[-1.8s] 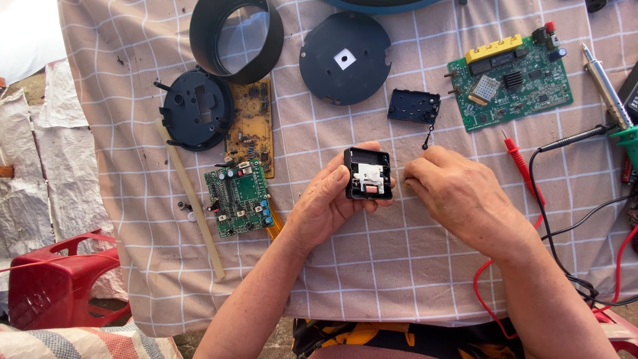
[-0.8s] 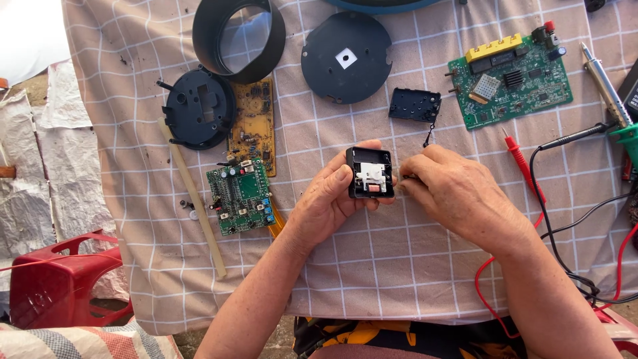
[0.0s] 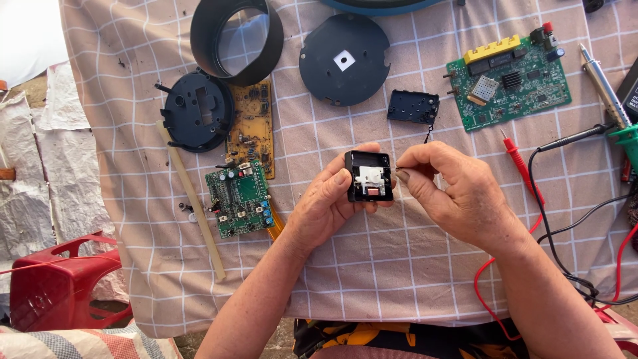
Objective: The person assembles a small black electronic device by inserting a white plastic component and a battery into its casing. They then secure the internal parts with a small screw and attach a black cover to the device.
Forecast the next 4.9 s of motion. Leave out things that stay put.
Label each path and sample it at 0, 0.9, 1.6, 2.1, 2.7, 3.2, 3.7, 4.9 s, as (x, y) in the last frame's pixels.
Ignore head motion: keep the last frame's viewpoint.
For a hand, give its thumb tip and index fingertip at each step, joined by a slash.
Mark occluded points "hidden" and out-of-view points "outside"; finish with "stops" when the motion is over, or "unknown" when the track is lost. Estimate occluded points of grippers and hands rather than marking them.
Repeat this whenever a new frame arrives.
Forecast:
short black clock hand: (397, 170) (387, 178) (392, 173) (388, 170) (390, 170) (386, 180) (384, 183) (380, 188)
left hand: (350, 174)/(377, 148) (352, 175)/(379, 149) (352, 176)/(379, 150) (352, 174)/(377, 148) (345, 174)/(375, 146) (352, 180)/(377, 148) (360, 185)/(378, 146) (373, 192)/(376, 155)
right hand: (404, 175)/(403, 169) (395, 183)/(392, 174) (400, 176)/(392, 166) (397, 170)/(391, 160) (398, 168)/(394, 164) (395, 177)/(390, 173) (392, 180)/(389, 174) (392, 180)/(383, 180)

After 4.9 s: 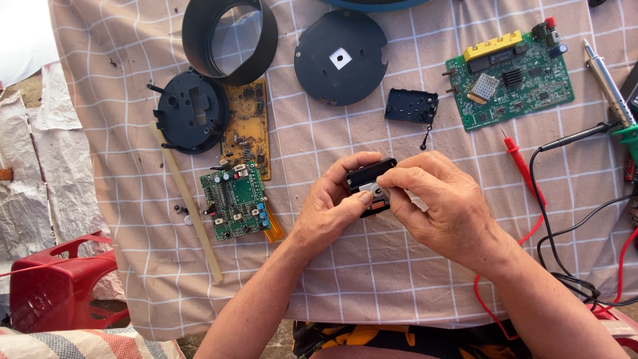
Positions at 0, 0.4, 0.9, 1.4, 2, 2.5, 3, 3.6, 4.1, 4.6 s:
black square casing with white mechanism: (371, 186) (369, 187) (369, 189) (371, 190) (373, 192) (374, 191) (374, 190) (387, 184) stops
short black clock hand: (379, 190) (377, 191) (376, 194) (377, 193) (377, 197) (377, 197) (379, 190) (391, 182) stops
left hand: (372, 195)/(375, 156) (374, 197)/(376, 159) (374, 199)/(376, 162) (370, 198)/(377, 164) (370, 200)/(377, 165) (373, 202)/(378, 167) (370, 198)/(377, 162) (389, 230)/(366, 141) (395, 220)/(376, 159) (399, 220)/(380, 160)
right hand: (391, 183)/(381, 183) (389, 184)/(381, 186) (389, 188)/(380, 187) (388, 190)/(386, 160) (389, 196)/(376, 163) (389, 195)/(382, 164) (394, 185)/(382, 161) (409, 174)/(402, 151) (402, 180)/(396, 142) (402, 191)/(394, 143)

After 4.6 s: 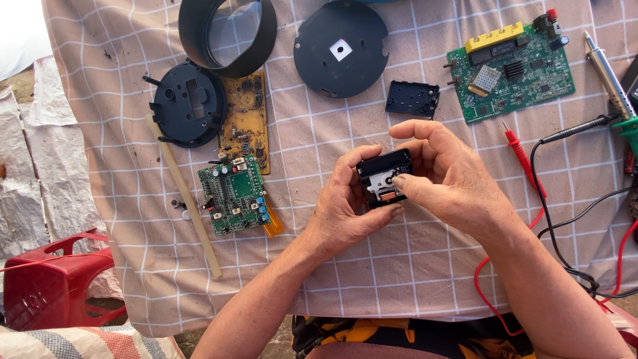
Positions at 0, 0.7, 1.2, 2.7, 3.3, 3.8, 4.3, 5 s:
black square casing with white mechanism: (385, 178) (386, 179) (376, 171) (363, 160) (365, 161) (368, 164) stops
short black clock hand: (391, 177) (391, 179) (379, 169) (366, 158) (368, 159) (372, 165) hidden hidden
thin black clock hand with ring end: (426, 127) (426, 127) (426, 127) (423, 131) (408, 142) (391, 155) (382, 164) (380, 170)
left hand: (399, 212)/(380, 152) (399, 212)/(380, 152) (389, 203)/(364, 147) (383, 191)/(347, 135) (383, 194)/(348, 137) (380, 196)/(352, 138) (383, 198)/(359, 139) (373, 183)/(364, 142)
right hand: (402, 183)/(394, 135) (406, 182)/(388, 145) (453, 125)/(459, 102) (423, 135)/(418, 123) (418, 129)/(415, 129) (401, 154)/(396, 152) (394, 165)/(392, 158) (391, 169)/(389, 167)

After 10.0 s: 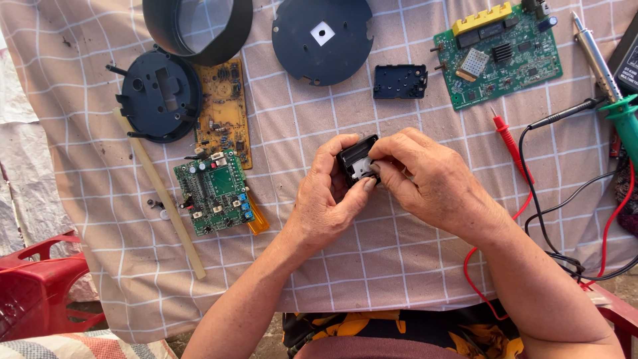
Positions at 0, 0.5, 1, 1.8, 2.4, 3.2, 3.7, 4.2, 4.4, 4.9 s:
left hand: (366, 181)/(353, 137) (369, 186)/(354, 139) (369, 185)/(354, 138) (377, 193)/(350, 132) (375, 193)/(362, 138) (363, 187)/(356, 135) (359, 181)/(354, 134) stops
right hand: (380, 164)/(373, 157) (383, 163)/(375, 156) (384, 162)/(375, 157) (383, 160)/(373, 154) (385, 160)/(378, 151) (385, 154)/(377, 149) (388, 153)/(380, 148) (393, 154)/(388, 147) (385, 161)/(380, 154) (385, 163)/(381, 158)

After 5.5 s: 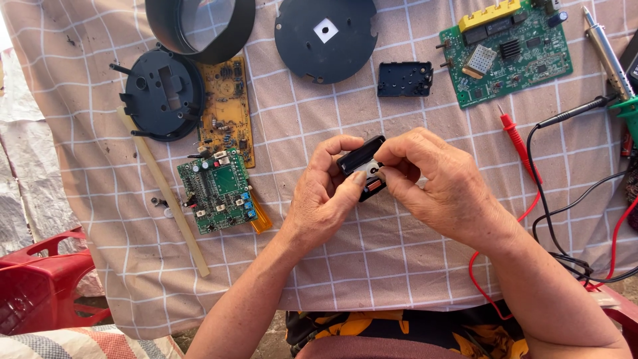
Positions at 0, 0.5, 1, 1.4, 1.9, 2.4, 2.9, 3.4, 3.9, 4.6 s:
thin black clock hand with ring end: (376, 169) (373, 176) (371, 179) (370, 180) (372, 179) (372, 182) hidden hidden hidden hidden
left hand: (363, 176)/(361, 145) (364, 182)/(362, 149) (362, 184)/(361, 152) (362, 186)/(361, 156) (361, 188)/(361, 153) (362, 189)/(363, 155) stops
right hand: (386, 169)/(384, 166) (384, 176)/(378, 172) (382, 181)/(375, 176) (382, 179)/(377, 172) (390, 165)/(392, 117) (382, 181)/(375, 132) (384, 186)/(369, 137) (383, 187)/(368, 142) (385, 190)/(366, 147) (388, 190)/(368, 148)

